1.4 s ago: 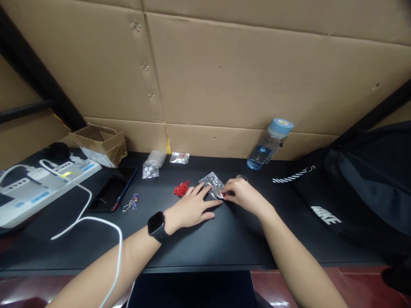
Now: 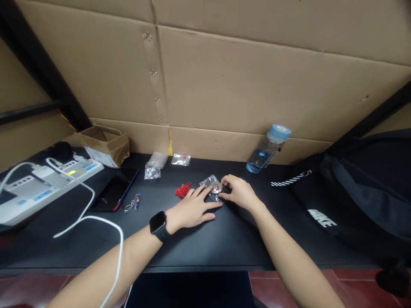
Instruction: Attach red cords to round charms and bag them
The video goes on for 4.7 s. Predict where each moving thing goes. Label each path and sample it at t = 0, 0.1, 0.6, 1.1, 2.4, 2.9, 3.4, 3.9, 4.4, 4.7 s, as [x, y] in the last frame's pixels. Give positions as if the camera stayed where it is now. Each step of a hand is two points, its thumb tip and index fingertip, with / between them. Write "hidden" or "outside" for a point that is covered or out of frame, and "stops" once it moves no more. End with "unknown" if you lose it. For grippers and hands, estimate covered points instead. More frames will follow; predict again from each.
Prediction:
clear plastic bag: [212, 186] [212, 186] [211, 186] [212, 187] [209, 184] [212, 188] [211, 190] [208, 182] [203, 167] [197, 164]
pair of round charms with red cords: [217, 188] [217, 188] [215, 189] [212, 183] [211, 184] [213, 188] [212, 190] [209, 183] [204, 167] [198, 164]
right hand: [222, 193]/[223, 186] [221, 194]/[222, 187] [217, 190]/[220, 185] [217, 186]/[220, 183] [218, 186]/[218, 191] [218, 186]/[223, 193] [221, 193]/[209, 186] [216, 184]/[213, 182] [208, 171]/[208, 165] [203, 166]/[203, 160]

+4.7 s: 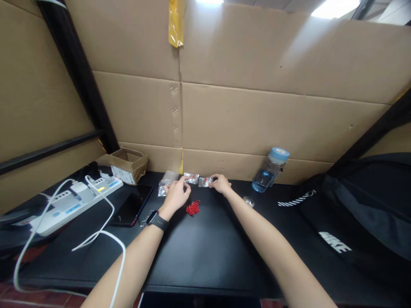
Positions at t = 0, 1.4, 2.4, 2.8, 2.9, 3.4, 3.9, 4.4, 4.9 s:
round silver charm: hidden [255, 200] [254, 200] [255, 200] [254, 200] [254, 200] [255, 199] [224, 202] [222, 204]
short red cord: hidden hidden [193, 197] [192, 195] [193, 194] [194, 191] [206, 195] [220, 202] [220, 206]
left hand: [188, 187]/[191, 180] [194, 194]/[198, 190] [192, 200]/[193, 198] [191, 195]/[192, 194] [192, 195]/[191, 195] [193, 190]/[192, 193] [205, 194]/[206, 196] [217, 203]/[218, 203] [218, 205]/[217, 205]
right hand: [211, 184]/[211, 178] [251, 207]/[246, 196] [251, 207]/[245, 199] [252, 207]/[247, 195] [250, 206]/[245, 196] [251, 206]/[246, 199] [252, 206]/[245, 194] [226, 211]/[223, 195] [224, 214]/[222, 197]

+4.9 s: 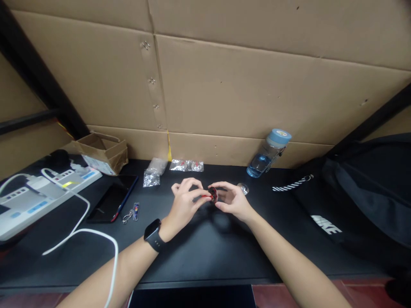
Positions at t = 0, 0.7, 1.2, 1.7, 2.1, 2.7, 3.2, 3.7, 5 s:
round silver charm: [214, 195] [212, 196] [209, 194] [212, 199] [212, 204] [211, 198] [211, 194] stops
short red cord: [211, 197] [210, 198] [208, 198] [212, 199] [211, 204] [207, 198] [208, 196] [208, 194] [203, 195]
right hand: [216, 207]/[213, 187] [213, 208]/[211, 188] [212, 207]/[214, 192] [213, 201]/[209, 205] [214, 206]/[213, 210] [211, 209]/[212, 196] [210, 207]/[211, 188] [211, 204]/[210, 184] [214, 196]/[212, 198]

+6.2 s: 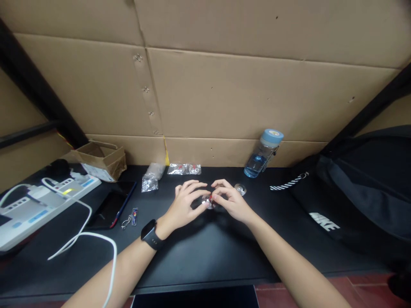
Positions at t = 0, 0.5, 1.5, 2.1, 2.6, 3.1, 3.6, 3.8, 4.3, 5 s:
round silver charm: hidden hidden [243, 187] [244, 187] [238, 184] [207, 195] stops
short red cord: hidden hidden hidden [183, 198] [190, 193] [206, 196] [206, 199] [206, 200] [206, 198] [206, 197]
left hand: [207, 203]/[210, 196] [208, 204]/[208, 205] [182, 188]/[185, 188] [184, 200]/[183, 199] [188, 193]/[188, 193] [204, 197]/[206, 196] stops
right hand: [213, 197]/[211, 202] [210, 202]/[210, 207] [240, 193]/[236, 185] [242, 194]/[238, 186] [235, 190]/[233, 179] [209, 206]/[206, 187] stops

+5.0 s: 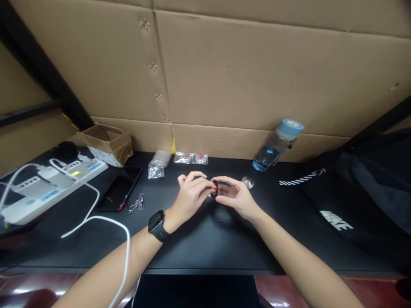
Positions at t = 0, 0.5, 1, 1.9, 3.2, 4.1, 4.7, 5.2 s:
round silver charm: [216, 188] [214, 189] [214, 188] [217, 190] [224, 193] stops
short red cord: [215, 188] [212, 191] [213, 190] [219, 192] hidden [227, 193] hidden hidden
clear plastic bag: [156, 171] [156, 171] [156, 171] [156, 171] [156, 172] [192, 167] [223, 183] [222, 183]
left hand: [213, 188]/[214, 189] [212, 188]/[214, 189] [212, 189]/[212, 190] [207, 185]/[214, 184] [160, 162]/[150, 155] [193, 171]/[196, 162] [216, 191]/[222, 185] [217, 193]/[219, 187]
right hand: [217, 201]/[214, 180] [215, 201]/[217, 181] [214, 200]/[218, 190] [219, 192]/[219, 196] [229, 190]/[230, 194] [229, 189]/[231, 194] [229, 190]/[230, 193] [230, 193]/[230, 196]

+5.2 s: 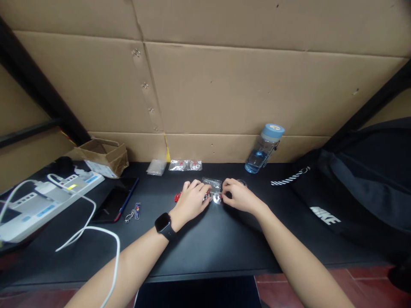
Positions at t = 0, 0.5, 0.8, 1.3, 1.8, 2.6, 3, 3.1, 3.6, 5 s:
round silver charm: [207, 197] [209, 202] [210, 202] [210, 195] [208, 189] [207, 189] [229, 175] [234, 172] [233, 173] [219, 196]
round silver charm: [217, 198] [219, 205] [219, 204] [219, 198] [211, 189] [208, 190] [230, 176] [236, 173] [235, 174] [221, 197]
short red cord: hidden hidden [209, 200] [207, 194] [204, 188] [203, 187] [223, 172] [228, 170] [227, 173] hidden
short red cord: hidden hidden hidden [224, 196] [214, 189] [215, 189] [235, 176] [241, 172] [240, 174] [224, 193]
clear plastic bag: [212, 185] [212, 185] [212, 185] [212, 185] [212, 185] [212, 185] [212, 185] [214, 188] [216, 193] [210, 190]
left hand: [210, 197]/[212, 190] [208, 199]/[207, 202] [210, 198]/[208, 201] [208, 193]/[208, 196] [207, 188]/[207, 188] [206, 187]/[206, 188] [204, 192]/[205, 177] [207, 198]/[209, 179] [215, 213]/[222, 202] [215, 216]/[222, 206]
right hand: [223, 196]/[224, 199] [224, 201]/[226, 205] [223, 204]/[225, 204] [224, 196]/[226, 198] [216, 190]/[215, 190] [209, 199]/[206, 184] [228, 183]/[227, 168] [233, 180]/[233, 165] [235, 182]/[233, 170] [224, 201]/[222, 196]

